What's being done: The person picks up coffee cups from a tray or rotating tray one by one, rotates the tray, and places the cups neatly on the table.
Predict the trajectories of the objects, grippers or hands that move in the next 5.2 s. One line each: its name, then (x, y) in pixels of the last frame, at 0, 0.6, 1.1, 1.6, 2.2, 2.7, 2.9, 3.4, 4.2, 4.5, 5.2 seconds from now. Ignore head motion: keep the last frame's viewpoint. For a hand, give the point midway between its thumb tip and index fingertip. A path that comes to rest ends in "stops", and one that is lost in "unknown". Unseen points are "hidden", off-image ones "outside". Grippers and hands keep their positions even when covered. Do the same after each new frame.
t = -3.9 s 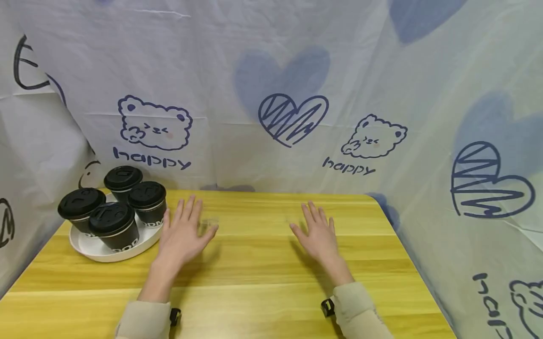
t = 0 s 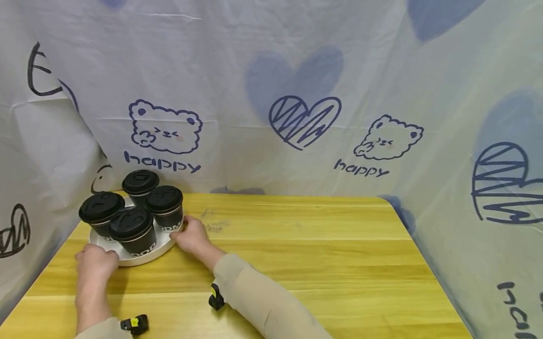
white round tray: (136, 237) (162, 232) (186, 230) (217, 228) (251, 225) (262, 226) stops
black lidded coffee cup: (166, 207) (192, 207) (216, 207) (245, 209) (279, 210) (289, 213) stops
black lidded coffee cup: (142, 187) (170, 185) (197, 184) (227, 186) (264, 185) (278, 186) stops
black lidded coffee cup: (134, 232) (160, 227) (186, 226) (215, 225) (249, 221) (258, 222) stops
black lidded coffee cup: (103, 214) (134, 207) (162, 205) (194, 204) (232, 197) (244, 196) stops
right hand: (179, 224) (201, 225) (223, 225) (249, 226) (278, 227) (285, 230) (288, 226) (291, 210) (287, 208) stops

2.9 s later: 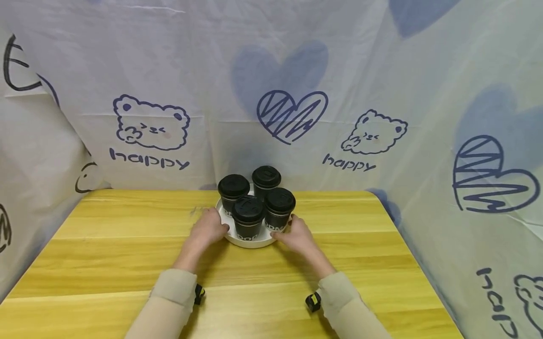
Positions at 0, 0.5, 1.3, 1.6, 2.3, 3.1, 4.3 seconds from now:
black lidded coffee cup: (279, 208) (279, 207) (279, 207) (279, 207) (279, 207) (287, 197) (324, 193)
right hand: (277, 221) (280, 205) (276, 203) (276, 203) (275, 205) (283, 196) (318, 191)

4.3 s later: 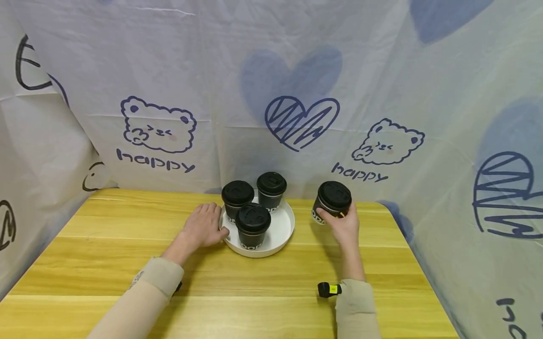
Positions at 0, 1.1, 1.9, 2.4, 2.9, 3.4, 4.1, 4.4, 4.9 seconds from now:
black lidded coffee cup: (332, 202) (363, 211) (369, 219) stops
right hand: (325, 200) (356, 208) (364, 217) (363, 218) (368, 214) (373, 204) (344, 192) (324, 193) (301, 204)

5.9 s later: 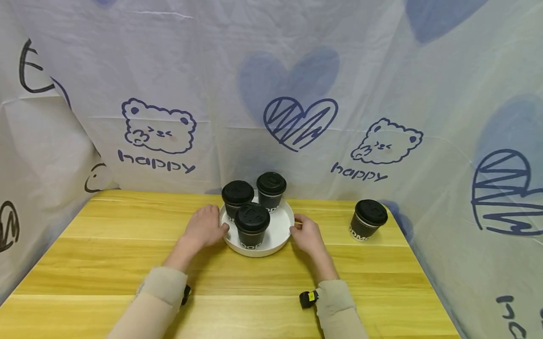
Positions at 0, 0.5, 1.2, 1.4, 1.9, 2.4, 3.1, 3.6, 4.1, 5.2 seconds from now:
black lidded coffee cup: (271, 191) (273, 193) (276, 194) (277, 195) (279, 198) (282, 201) (282, 203) (283, 205) (284, 207) (284, 212)
black lidded coffee cup: (252, 226) (249, 225) (246, 225) (244, 223) (241, 222) (239, 219) (237, 217) (234, 214) (234, 212) (233, 208)
black lidded coffee cup: (238, 200) (239, 197) (241, 194) (241, 192) (244, 191) (247, 190) (249, 189) (252, 191) (254, 192) (258, 192)

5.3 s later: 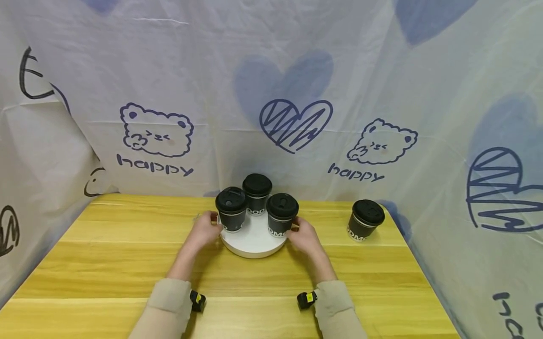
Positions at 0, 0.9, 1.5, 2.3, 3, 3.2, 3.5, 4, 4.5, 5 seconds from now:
black lidded coffee cup: (282, 214) (280, 217) (281, 217) (281, 217) (281, 217) (281, 217) (280, 216) (283, 211) (292, 206) (302, 205)
right hand: (286, 222) (281, 228) (281, 217) (279, 214) (278, 214) (278, 215) (278, 214) (280, 209) (288, 203) (298, 202)

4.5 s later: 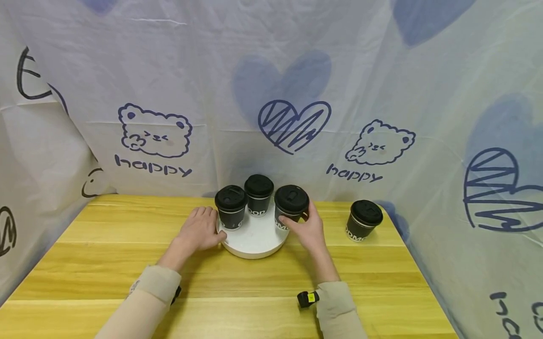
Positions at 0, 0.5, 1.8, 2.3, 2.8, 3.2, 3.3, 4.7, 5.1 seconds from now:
black lidded coffee cup: (290, 206) (301, 206) (326, 210) stops
right hand: (287, 203) (297, 203) (321, 208) (324, 209) (323, 210) (325, 213) (325, 214) (327, 207) (302, 206)

